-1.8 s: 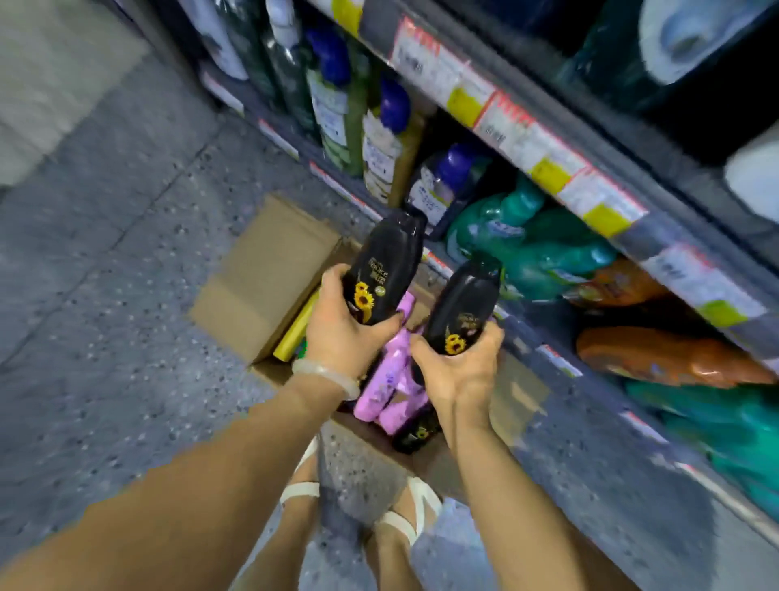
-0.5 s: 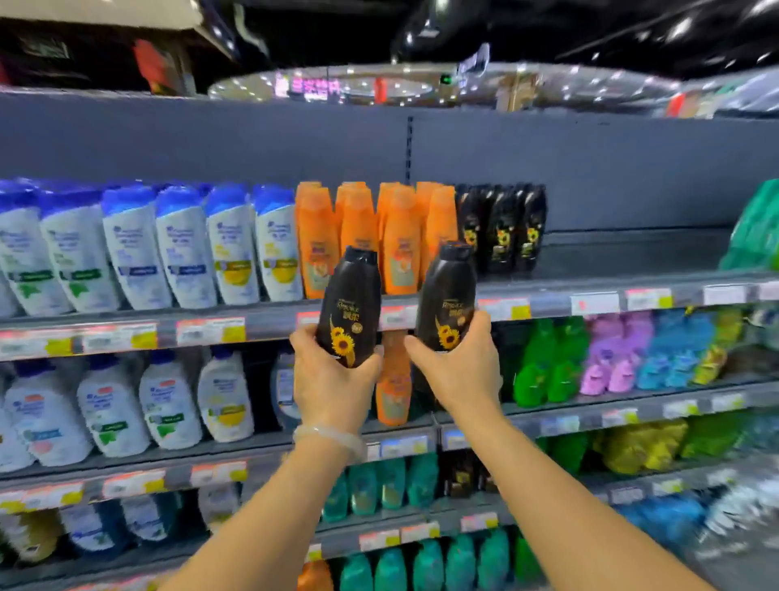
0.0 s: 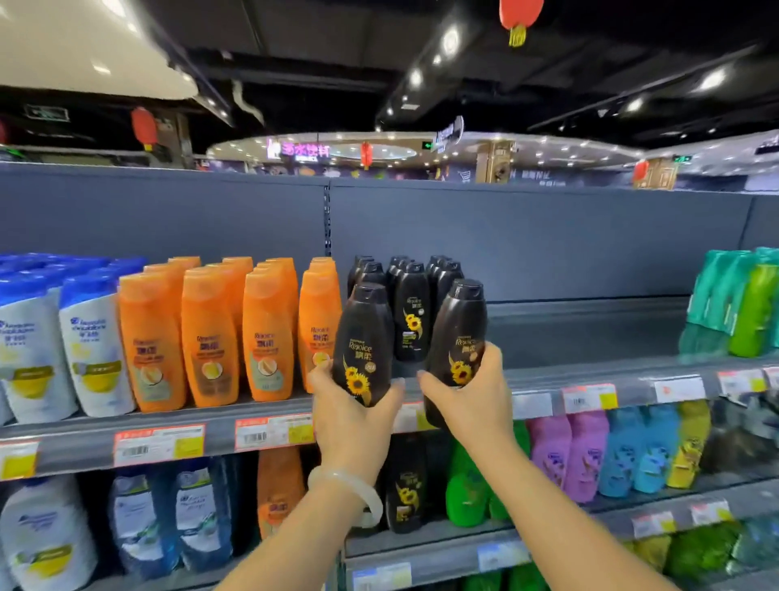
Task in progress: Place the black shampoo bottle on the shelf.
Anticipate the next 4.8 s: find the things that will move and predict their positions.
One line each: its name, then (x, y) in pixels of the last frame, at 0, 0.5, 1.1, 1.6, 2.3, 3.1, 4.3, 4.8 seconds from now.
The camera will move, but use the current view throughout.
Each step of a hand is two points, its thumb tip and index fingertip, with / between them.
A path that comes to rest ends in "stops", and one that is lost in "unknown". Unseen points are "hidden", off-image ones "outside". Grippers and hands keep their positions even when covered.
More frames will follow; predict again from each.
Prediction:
black sunflower shampoo bottle: (364, 345) (379, 310) (375, 320) stops
black sunflower shampoo bottle: (456, 347) (438, 308) (424, 320) (413, 316) stops
left hand: (402, 378)/(345, 361) (405, 338)/(361, 326) (395, 355)/(348, 339) (390, 355)/(343, 337) (395, 354)/(353, 342) (388, 381)/(356, 348) outside outside
right hand: (416, 371)/(460, 347) (406, 331)/(440, 312) (405, 364)/(433, 331) (394, 359)/(424, 329) (395, 359)/(427, 332) (405, 354)/(431, 320) outside outside

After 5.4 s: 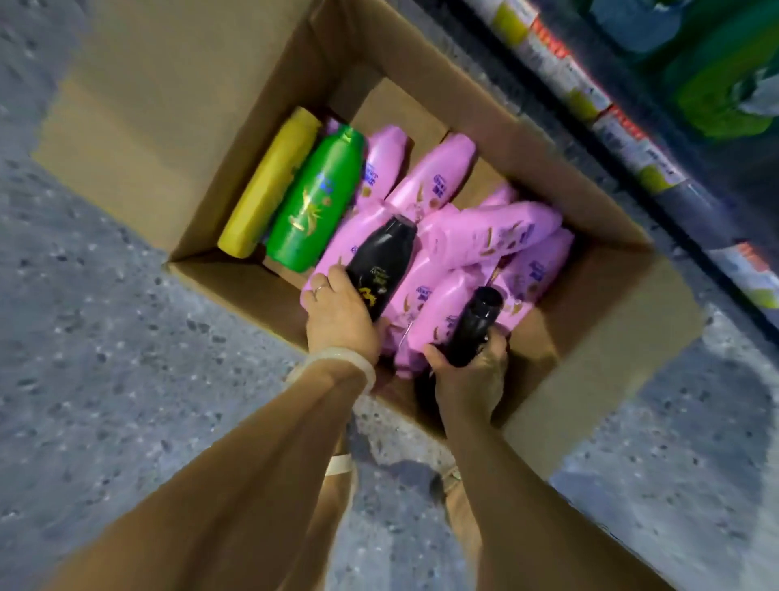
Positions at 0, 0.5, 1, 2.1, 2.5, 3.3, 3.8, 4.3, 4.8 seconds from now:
black sunflower shampoo bottle: (379, 268) (383, 257) (524, 1) hidden hidden hidden hidden hidden hidden
black sunflower shampoo bottle: (466, 336) (470, 320) outside hidden hidden hidden hidden hidden hidden
left hand: (387, 316)/(334, 270) (400, 308)/(358, 282) (556, 179)/(465, 66) unknown
right hand: (427, 345)/(487, 324) (417, 352)/(467, 323) (592, 150)/outside unknown

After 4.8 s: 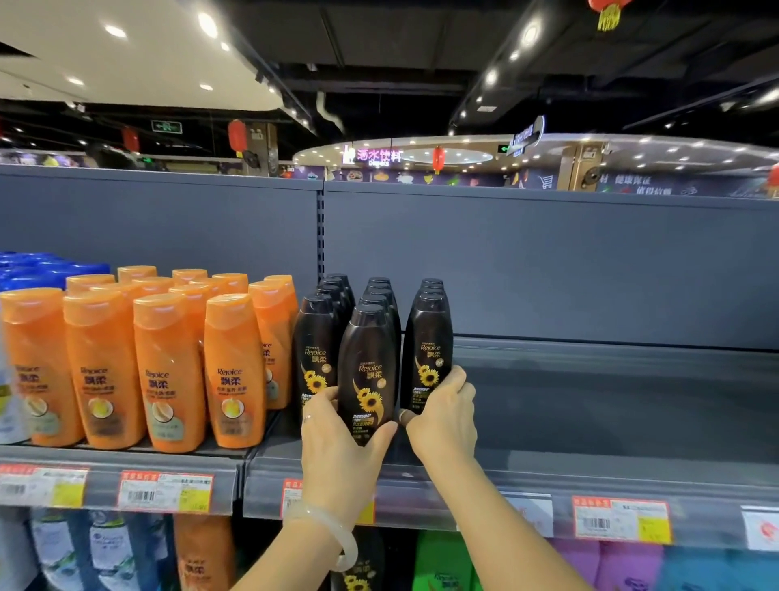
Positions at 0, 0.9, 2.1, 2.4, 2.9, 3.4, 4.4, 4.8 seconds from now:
black sunflower shampoo bottle: (316, 359) (316, 359) (320, 360) (320, 363) (313, 370) (310, 381) stops
black sunflower shampoo bottle: (375, 301) (375, 301) (375, 301) (375, 301) (375, 301) (375, 301) (373, 375) (370, 378)
black sunflower shampoo bottle: (368, 375) (430, 373) (428, 371) (428, 372) (428, 374) stops
black sunflower shampoo bottle: (428, 356) (430, 301) stops
left hand: (391, 421)/(345, 387) (439, 416)/(406, 401) (346, 406)/(288, 361) (345, 410)/(296, 371) (347, 417)/(277, 367) (381, 301)/(367, 265) (387, 316)/(375, 297) (369, 317)/(350, 270)
right hand: (404, 406)/(449, 365) (433, 432)/(439, 390) (387, 419)/(456, 368) (395, 411)/(453, 375) (401, 417)/(436, 398) (412, 435)/(422, 398) stops

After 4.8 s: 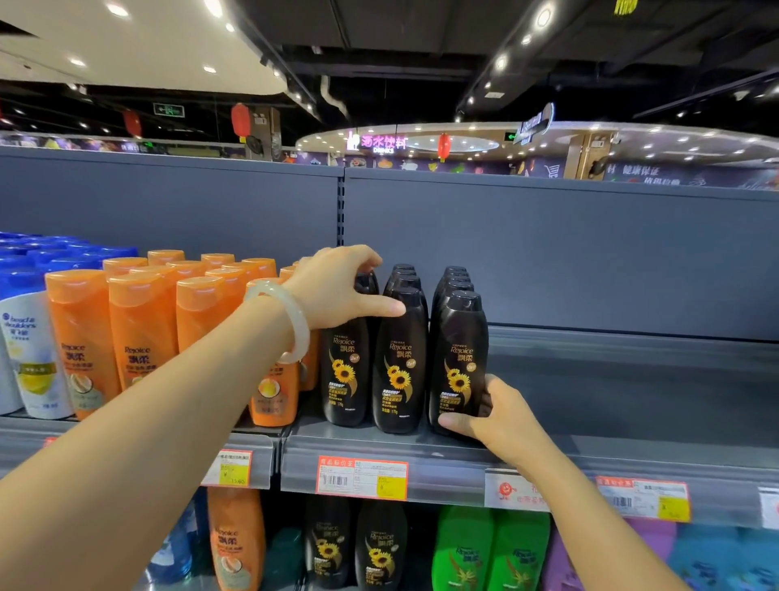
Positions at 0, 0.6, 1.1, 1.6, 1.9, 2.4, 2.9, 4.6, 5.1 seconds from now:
left hand: (405, 301)/(383, 256) (369, 402)/(326, 359) (352, 395)/(333, 359) (346, 402)/(340, 368) (345, 404)/(337, 367) (363, 399)/(325, 362) (354, 403)/(330, 370) (355, 490)/(318, 429) unknown
right hand: (436, 416)/(454, 381) (438, 416)/(456, 381) (439, 415)/(453, 382) (440, 416)/(452, 383) (442, 417)/(455, 383) (443, 416)/(465, 378) (438, 270)/(448, 252) (453, 451)/(478, 406) (448, 474)/(472, 432)

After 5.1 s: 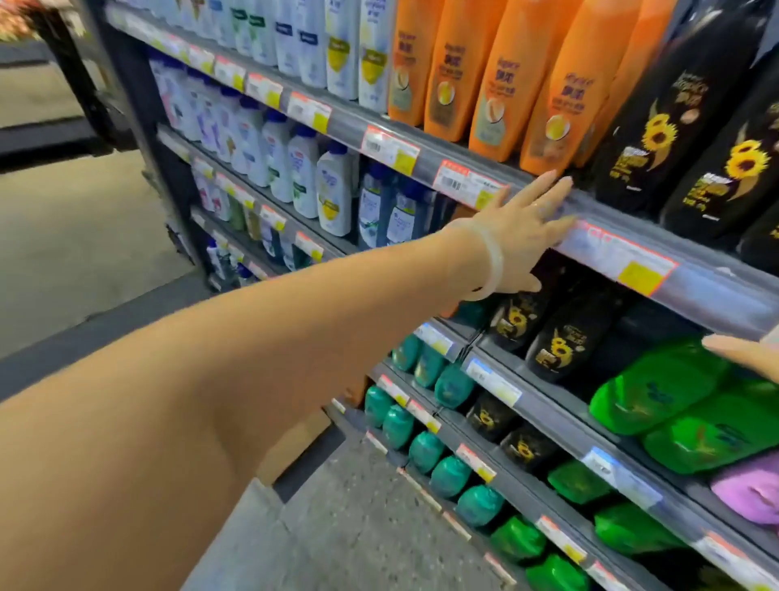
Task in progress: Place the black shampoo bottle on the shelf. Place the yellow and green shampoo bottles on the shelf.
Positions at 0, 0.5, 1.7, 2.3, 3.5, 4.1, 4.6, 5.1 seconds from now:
yellow shampoo bottle: hidden hidden (179, 308) (221, 367) (237, 341) (241, 235) (228, 129) (404, 232)
bright green shampoo bottle: hidden hidden (186, 311) (226, 377) (245, 347) (240, 251) (187, 158) (278, 378)
right hand: (705, 314)/(759, 300) (315, 296)/(348, 265) (203, 316)/(220, 311) (222, 379)/(240, 375) (241, 349)/(244, 346) (241, 259)/(252, 249) (216, 177)/(228, 152) (356, 363)/(470, 337)

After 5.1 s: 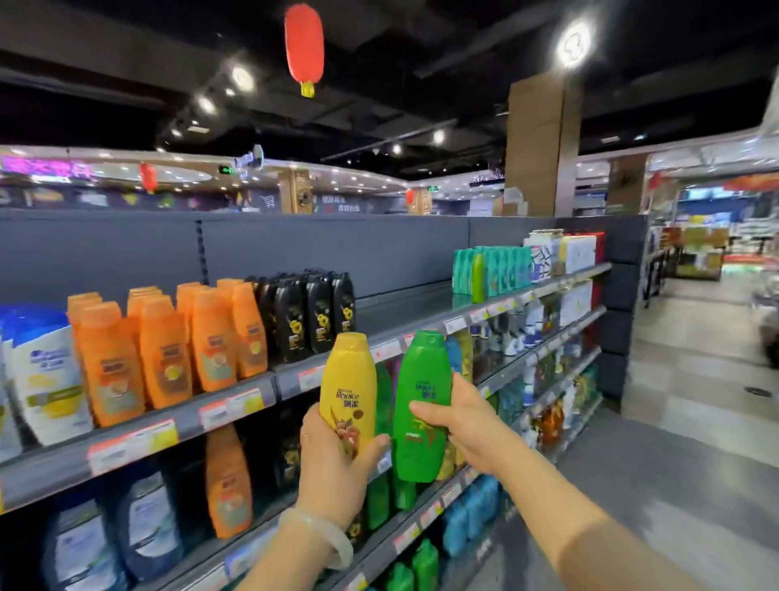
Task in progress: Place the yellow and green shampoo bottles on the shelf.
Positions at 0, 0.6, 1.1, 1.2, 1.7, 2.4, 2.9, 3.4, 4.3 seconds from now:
yellow shampoo bottle: (348, 395) (444, 318) (427, 285) (428, 282) (425, 281) (425, 279) (429, 284) (433, 286) (438, 287)
bright green shampoo bottle: (422, 406) (495, 324) (463, 280) (462, 272) (453, 276) (452, 282) stops
left hand: (383, 434)/(340, 406) (470, 339)/(445, 328) (446, 298)/(427, 291) (447, 294)/(429, 287) (444, 290)/(428, 285) (443, 288)/(427, 281) (447, 291)/(432, 287) (450, 293)/(435, 288) (456, 294)/(441, 290)
right hand: (408, 409)/(410, 376) (485, 327)/(484, 312) (456, 282)/(457, 272) (454, 275)/(455, 265) (448, 281)/(443, 271) (440, 300)/(457, 287) (446, 300)/(458, 291) (457, 298)/(464, 286) (464, 295)/(472, 288)

